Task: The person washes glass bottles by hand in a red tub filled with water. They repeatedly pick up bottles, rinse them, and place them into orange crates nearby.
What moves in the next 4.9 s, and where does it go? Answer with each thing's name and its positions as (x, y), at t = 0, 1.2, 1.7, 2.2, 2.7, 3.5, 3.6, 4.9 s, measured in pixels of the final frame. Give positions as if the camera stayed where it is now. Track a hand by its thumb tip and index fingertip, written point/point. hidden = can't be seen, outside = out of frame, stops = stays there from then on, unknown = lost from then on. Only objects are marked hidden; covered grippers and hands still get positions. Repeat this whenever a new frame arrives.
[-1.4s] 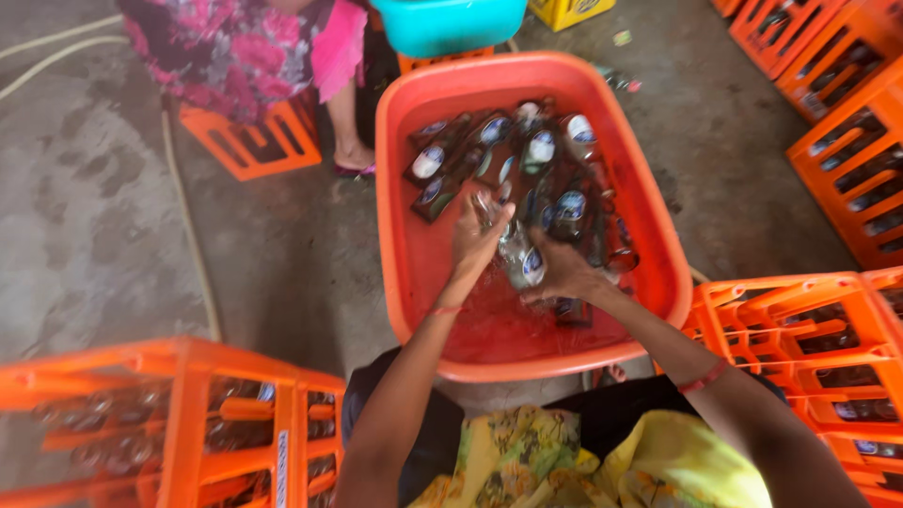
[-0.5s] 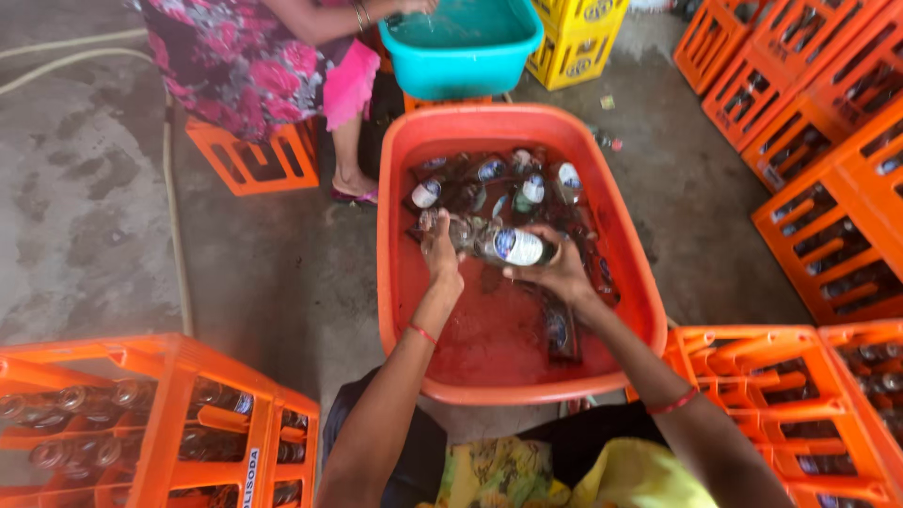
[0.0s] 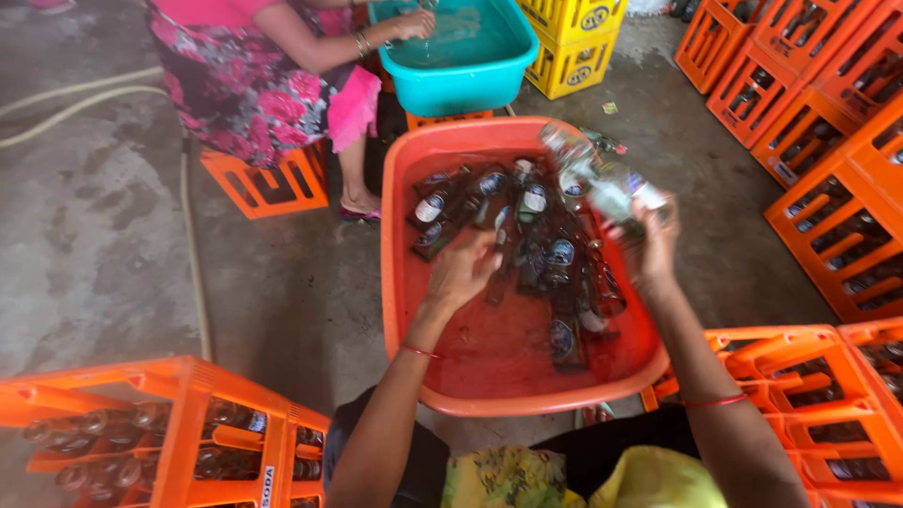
clear glass soda bottle with blue and white label: (607, 183) (688, 224) (648, 190) (717, 170) (747, 183) (752, 184) (751, 185) (762, 161)
left hand: (496, 268)/(493, 241) (486, 320)/(477, 306) (495, 321)/(485, 301) (502, 317)/(496, 302) (500, 324)/(491, 309) (499, 323)/(489, 306) stops
right hand: (633, 206)/(632, 193) (672, 230)/(701, 209) (649, 207)/(676, 186) (733, 203)/(701, 189) (776, 202)/(740, 184) (781, 203)/(746, 189) (780, 202)/(744, 188) (781, 203)/(739, 187)

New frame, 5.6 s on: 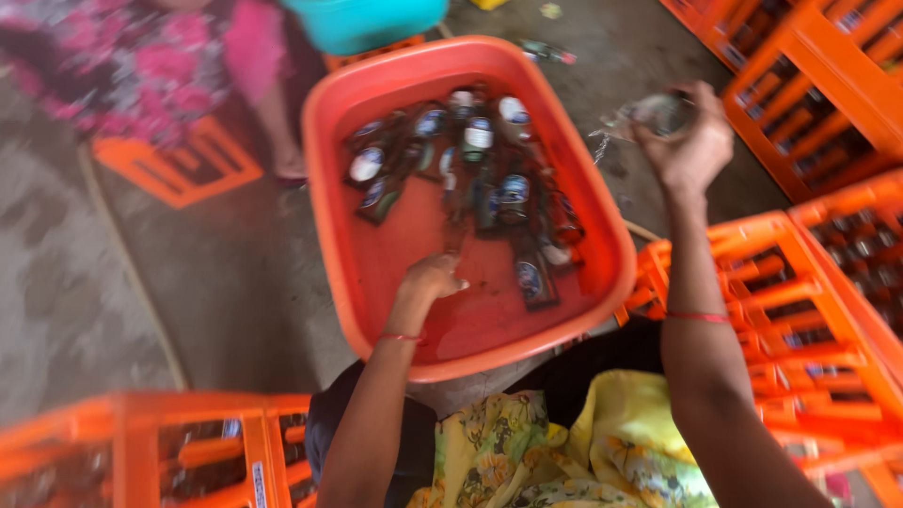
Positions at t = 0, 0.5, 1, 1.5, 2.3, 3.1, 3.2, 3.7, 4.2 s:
clear glass soda bottle with blue and white label: (655, 116) (642, 129) (656, 67) (608, 69) (699, 45) (631, 61) (619, 88) (593, 119) (604, 132)
right hand: (641, 123)/(672, 97) (624, 138)/(658, 105) (659, 106)/(709, 80) (655, 111)/(646, 86) (719, 105)/(680, 80) (649, 102)/(659, 88) (631, 110)/(653, 100) (600, 129)/(625, 106) (597, 139)/(607, 123)

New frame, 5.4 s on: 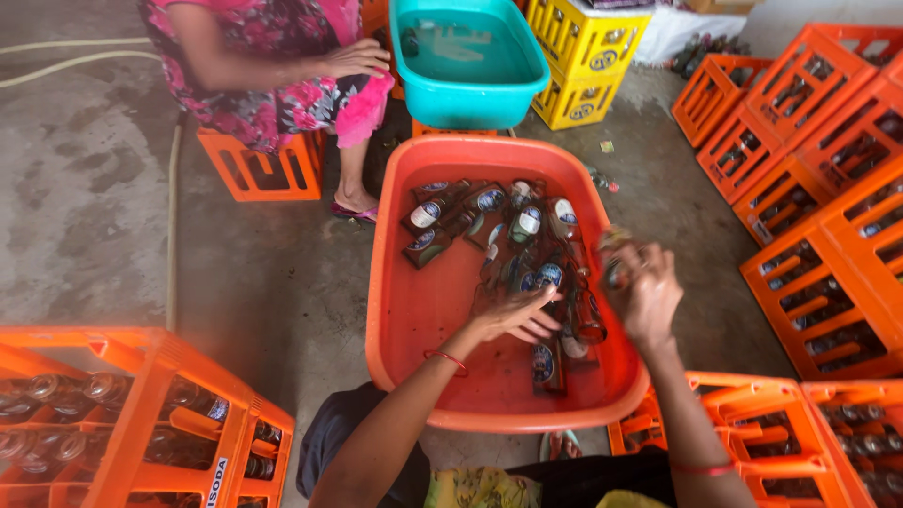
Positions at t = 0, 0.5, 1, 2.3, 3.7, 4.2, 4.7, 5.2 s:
clear glass soda bottle with blue and white label: (618, 264) (485, 270) (486, 255) (429, 253) (416, 244) stops
left hand: (545, 288)/(547, 293) (489, 260)/(475, 252) (511, 290)/(467, 238) (454, 245)/(419, 229) (405, 229)/(418, 231) (415, 229)/(418, 231) (411, 227)/(419, 228) (402, 225)/(413, 229)
right hand: (612, 271)/(613, 254) (488, 306)/(516, 263) (472, 313)/(480, 292) (481, 331)/(469, 319) (487, 340)/(472, 329) (498, 346)/(485, 332) (508, 359)/(493, 333) (512, 357)/(499, 331)

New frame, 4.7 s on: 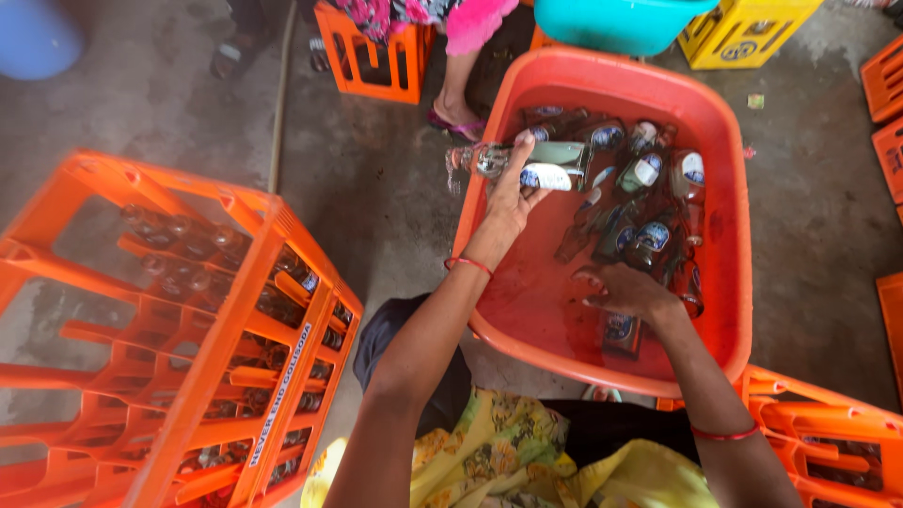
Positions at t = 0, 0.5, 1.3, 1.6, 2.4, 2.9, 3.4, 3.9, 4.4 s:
clear glass soda bottle with blue and white label: (525, 164) (519, 160) (511, 154) (511, 149) (506, 147) (503, 151) (509, 147) (532, 169) (570, 259)
left hand: (526, 142)/(530, 146) (518, 137)/(524, 145) (493, 128)/(510, 144) (476, 129)/(507, 141) (474, 129)/(505, 140) (471, 132)/(502, 144) (515, 135)/(499, 136) (558, 171)/(546, 162) (569, 255)/(559, 260)
right hand: (585, 303)/(576, 274) (590, 303)/(583, 274) (586, 298)/(578, 273) (585, 299)/(577, 274) (582, 298)/(574, 273) (586, 300)/(577, 274) (576, 303)/(569, 274) (582, 287)/(581, 255) (554, 278)/(569, 243)

